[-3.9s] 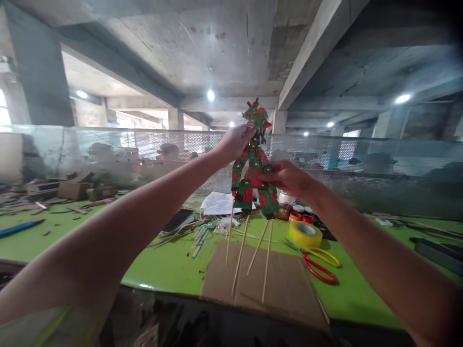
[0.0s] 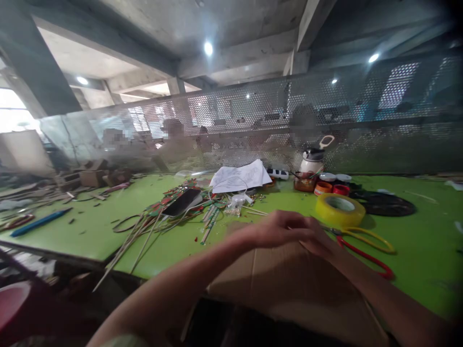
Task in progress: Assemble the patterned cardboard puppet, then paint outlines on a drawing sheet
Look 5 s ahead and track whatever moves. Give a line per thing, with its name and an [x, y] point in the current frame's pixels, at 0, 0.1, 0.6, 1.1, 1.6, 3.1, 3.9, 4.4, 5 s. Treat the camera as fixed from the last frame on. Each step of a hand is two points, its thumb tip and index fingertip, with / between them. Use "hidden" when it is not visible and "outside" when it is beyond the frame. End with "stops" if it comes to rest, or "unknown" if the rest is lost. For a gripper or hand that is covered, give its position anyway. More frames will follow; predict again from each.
brown cardboard sheet: [286, 284] [286, 284] [286, 284] [286, 284] [286, 284] [251, 239] [246, 258] stops
left hand: [313, 239]/[314, 240] [283, 221]/[280, 226] [260, 218]/[266, 218] [264, 218]/[267, 223] [267, 224]/[262, 228] [248, 208]/[237, 216] [242, 201]/[239, 208] [218, 181]/[220, 181] [196, 188]/[194, 192]
right hand: [288, 226]/[288, 231] [288, 223]/[286, 229] [284, 226]/[282, 230] [281, 224]/[283, 228] [276, 228]/[280, 232] [299, 213]/[296, 210] [302, 222]/[301, 221] [299, 229]/[297, 221] [306, 232]/[293, 223]

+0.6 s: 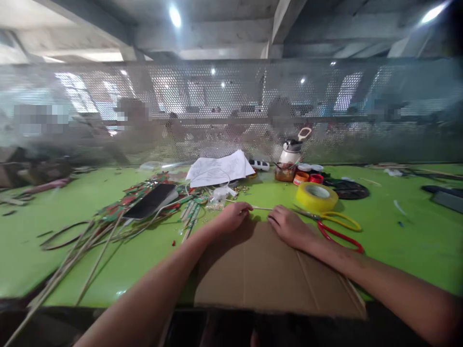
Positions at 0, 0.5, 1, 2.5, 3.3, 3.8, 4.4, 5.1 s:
brown cardboard sheet: [271, 270] [271, 270] [271, 270] [243, 237] [241, 262] stops
smartphone: [150, 200] [150, 200] [150, 200] [150, 200] [150, 200] [150, 200] [150, 200] [159, 191]
left hand: [246, 212]/[252, 211] [251, 212]/[253, 216] [254, 218]/[247, 222] [233, 203]/[221, 212] [227, 195]/[222, 203] [197, 174]/[200, 174] [168, 184]/[167, 188] [166, 200]/[155, 191]
right hand: [270, 218]/[269, 222] [268, 216]/[269, 219] [264, 221]/[267, 224] [287, 204]/[281, 201] [286, 212]/[285, 211] [283, 219]/[280, 212] [290, 222]/[278, 214] [283, 221]/[279, 211]

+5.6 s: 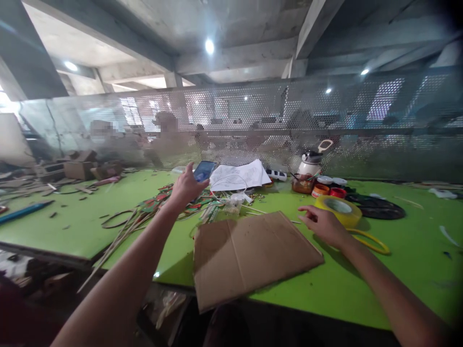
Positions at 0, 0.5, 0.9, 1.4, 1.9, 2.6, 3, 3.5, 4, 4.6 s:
smartphone: [203, 173] [292, 192] [284, 202] [258, 190] [264, 193] [267, 194] [259, 192] stops
white charging cable: [199, 210] [240, 211] [257, 243] [253, 236] [256, 236] stops
left hand: [209, 180]/[193, 162] [290, 211]/[278, 179] [268, 188]/[286, 207] [250, 188]/[277, 200] [252, 190]/[282, 204] [255, 191]/[279, 197] [248, 189]/[277, 198] [251, 190]/[280, 199] [254, 191]/[281, 199] [251, 190]/[277, 197]
right hand: [299, 217]/[296, 212] [309, 172]/[287, 175] [315, 167]/[284, 174] [274, 192]/[271, 184] unknown

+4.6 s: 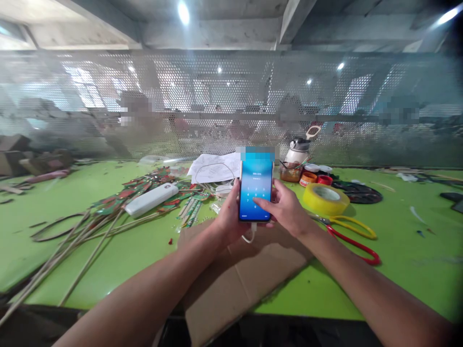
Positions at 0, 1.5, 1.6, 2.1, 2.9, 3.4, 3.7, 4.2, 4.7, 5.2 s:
left hand: [239, 182]/[270, 189] [234, 180]/[265, 184] [233, 180]/[262, 182] [232, 180]/[262, 184] [233, 181]/[268, 190] [233, 181]/[267, 188] [233, 181]/[265, 186] [238, 183]/[265, 184] [236, 182]/[261, 180] [236, 180]/[260, 176]
right hand: [254, 199]/[258, 187] [263, 189]/[255, 190] [258, 195]/[254, 189] [256, 198]/[254, 190] [268, 187]/[257, 195] [265, 189]/[258, 197] [263, 190]/[256, 195] [265, 191]/[274, 168] [259, 203]/[257, 188] [250, 209]/[248, 188]

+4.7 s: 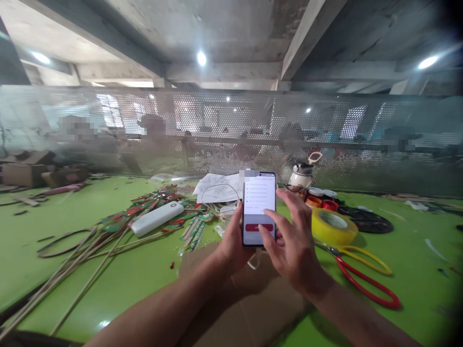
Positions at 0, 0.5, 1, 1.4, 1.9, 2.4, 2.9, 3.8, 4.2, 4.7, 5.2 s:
right hand: [266, 228]/[264, 213] [257, 234]/[255, 212] [253, 232]/[254, 207] [262, 232]/[264, 226] [269, 225]/[266, 210] [268, 224]/[268, 212] [276, 217]/[276, 216] [274, 212]/[271, 216] stops

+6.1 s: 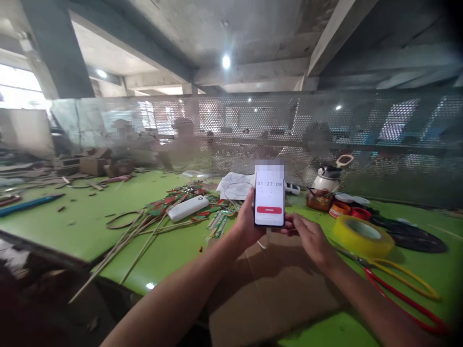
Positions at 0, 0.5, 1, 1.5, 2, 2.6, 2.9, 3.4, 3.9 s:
smartphone: [270, 195] [259, 198] [269, 223] [279, 224] [280, 220] [276, 241] [270, 252] stops
white charging cable: [262, 247] [247, 240] [245, 256] [250, 260] [254, 253] [237, 264] [239, 243] [244, 256] hidden
left hand: [251, 190]/[282, 200] [247, 190]/[268, 203] [265, 208]/[268, 222] [276, 207]/[271, 222] [276, 203]/[274, 219] [272, 218]/[266, 221] [231, 200]/[224, 205] [200, 212]/[197, 204] [200, 212]/[198, 206]
right hand: [291, 215]/[281, 221] [275, 240]/[273, 239] [282, 246]/[279, 248] [295, 242]/[287, 240] [302, 242]/[293, 239] [295, 237]/[291, 246] [251, 206]/[250, 213] [200, 201]/[201, 197] unknown

